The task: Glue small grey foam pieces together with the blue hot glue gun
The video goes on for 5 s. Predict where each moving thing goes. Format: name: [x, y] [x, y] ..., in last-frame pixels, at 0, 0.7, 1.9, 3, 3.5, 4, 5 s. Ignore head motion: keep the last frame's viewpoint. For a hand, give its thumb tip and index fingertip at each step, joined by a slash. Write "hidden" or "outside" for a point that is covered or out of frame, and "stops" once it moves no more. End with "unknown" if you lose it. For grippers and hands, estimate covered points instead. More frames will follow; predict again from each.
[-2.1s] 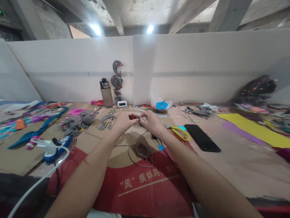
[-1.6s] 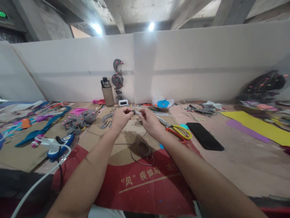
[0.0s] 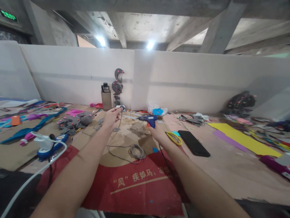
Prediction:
blue hot glue gun: [149, 120] [146, 116] [145, 117] [147, 121] [140, 128] stops
small grey foam piece: [122, 108] [129, 112] [130, 113] [129, 112] [134, 113] [136, 115] [137, 115]
left hand: [123, 109]/[122, 109] [130, 112]/[129, 114] [131, 113]/[130, 115] [131, 113]/[128, 114] [133, 115]/[133, 114] [135, 115]/[134, 115] [137, 116]/[135, 116]
right hand: [149, 127]/[148, 124] [145, 125]/[143, 120] [144, 126]/[142, 119] [146, 128]/[145, 127] [139, 119]/[142, 117] [138, 116]/[138, 118] [139, 115]/[139, 115]

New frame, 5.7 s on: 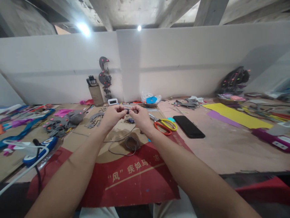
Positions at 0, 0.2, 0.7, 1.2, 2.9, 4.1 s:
blue hot glue gun: [130, 121] [130, 121] [130, 121] hidden [136, 121] [132, 104]
small grey foam piece: [128, 111] [126, 110] [129, 111] [129, 115] [107, 102] [115, 106]
left hand: [128, 111]/[128, 112] [125, 109]/[125, 111] [129, 111]/[129, 113] [129, 116]/[130, 114] [108, 101]/[107, 103] [116, 106]/[114, 107]
right hand: [129, 110]/[130, 113] [128, 110]/[128, 110] [131, 110]/[130, 112] [131, 114]/[130, 114] [136, 122]/[138, 122] [130, 113]/[130, 109]

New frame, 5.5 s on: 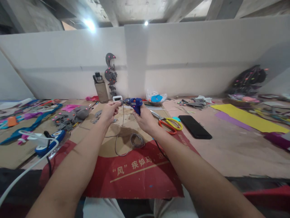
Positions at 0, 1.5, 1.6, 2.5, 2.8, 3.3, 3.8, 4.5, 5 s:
blue hot glue gun: [135, 104] [139, 119] stops
small grey foam piece: [122, 103] [135, 104] [135, 104] [133, 105] [133, 106] [136, 106] [135, 109] [132, 109] [135, 111]
left hand: [123, 102]/[121, 104] [133, 104]/[134, 103] [134, 104]/[134, 103] [131, 105]/[133, 106] [133, 105]/[133, 108] [136, 106]/[136, 107] [135, 108]/[135, 109] [131, 109]/[131, 111] [134, 109]/[134, 113]
right hand: [134, 111]/[134, 105] [137, 107]/[136, 107] [137, 106]/[136, 107] [135, 107]/[135, 110] [136, 106]/[136, 110] [138, 106]/[137, 109] [136, 109]/[136, 111] [135, 109]/[134, 108] [137, 110]/[137, 112]

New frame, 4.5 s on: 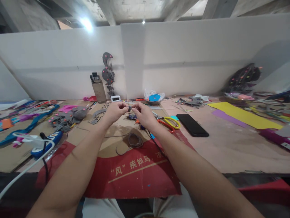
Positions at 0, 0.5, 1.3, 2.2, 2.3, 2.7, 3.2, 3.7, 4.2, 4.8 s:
blue hot glue gun: [135, 119] [135, 119] [135, 119] [135, 119] [135, 119] [135, 119] [138, 118] [139, 106] [135, 102] [135, 102]
small grey foam piece: [130, 108] [132, 110] [131, 115] [104, 101] [99, 101] [97, 100] [105, 98] [111, 98] [116, 100] [118, 102]
left hand: [129, 108]/[129, 111] [132, 109]/[132, 113] [131, 117]/[131, 118] [104, 100]/[104, 101] [99, 101]/[100, 102] [97, 100]/[97, 101] [106, 97]/[106, 98] [111, 99]/[111, 101] [116, 101]/[115, 103] [119, 101]/[118, 103]
right hand: [133, 108]/[131, 108] [135, 109]/[135, 111] [132, 115]/[132, 115] [127, 108]/[123, 111] [127, 107]/[122, 110] [107, 161]/[108, 159] [139, 120]/[143, 121] [138, 114]/[141, 111] [135, 110]/[136, 103] [134, 110]/[136, 100]

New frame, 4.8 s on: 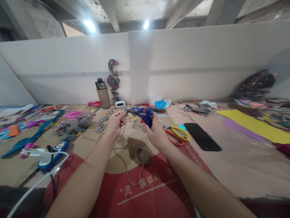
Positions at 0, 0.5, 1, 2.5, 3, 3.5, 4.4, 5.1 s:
blue hot glue gun: [144, 114] [144, 115] [146, 113] [149, 117] [141, 124] stops
small grey foam piece: [126, 112] [127, 112] [127, 112] [121, 111] [132, 112] [138, 115] [140, 117] [141, 124]
left hand: [127, 111]/[126, 113] [127, 112]/[126, 114] [127, 112]/[125, 113] [122, 110]/[121, 111] [132, 113]/[131, 113] [138, 116]/[138, 115] [139, 118]/[139, 118] [139, 126]/[142, 125]
right hand: [144, 122]/[145, 112] [144, 123]/[145, 114] [145, 122]/[146, 112] [146, 124]/[147, 121] [141, 119]/[145, 116] [142, 117]/[143, 116] [143, 115]/[143, 116] [142, 123]/[142, 123]

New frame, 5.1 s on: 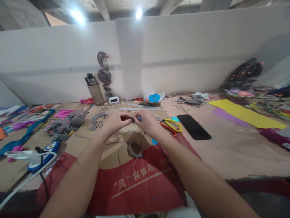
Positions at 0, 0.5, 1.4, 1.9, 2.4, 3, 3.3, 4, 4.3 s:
small grey foam piece: [133, 119] [131, 119] [131, 115] [134, 116] [133, 116] [135, 117] [135, 118] [127, 115] [117, 112]
left hand: [131, 121]/[134, 120] [130, 122]/[131, 123] [131, 114]/[130, 115] [135, 116]/[134, 116] [133, 115]/[131, 117] [135, 117]/[134, 117] [135, 117]/[134, 117] [127, 114]/[126, 115] [118, 111]/[117, 113]
right hand: [134, 118]/[134, 119] [134, 119]/[133, 120] [133, 115]/[135, 120] [135, 115]/[135, 116] [134, 117]/[134, 116] [135, 116]/[136, 117] [135, 116]/[136, 119] [133, 117]/[131, 119] [133, 121]/[130, 124]

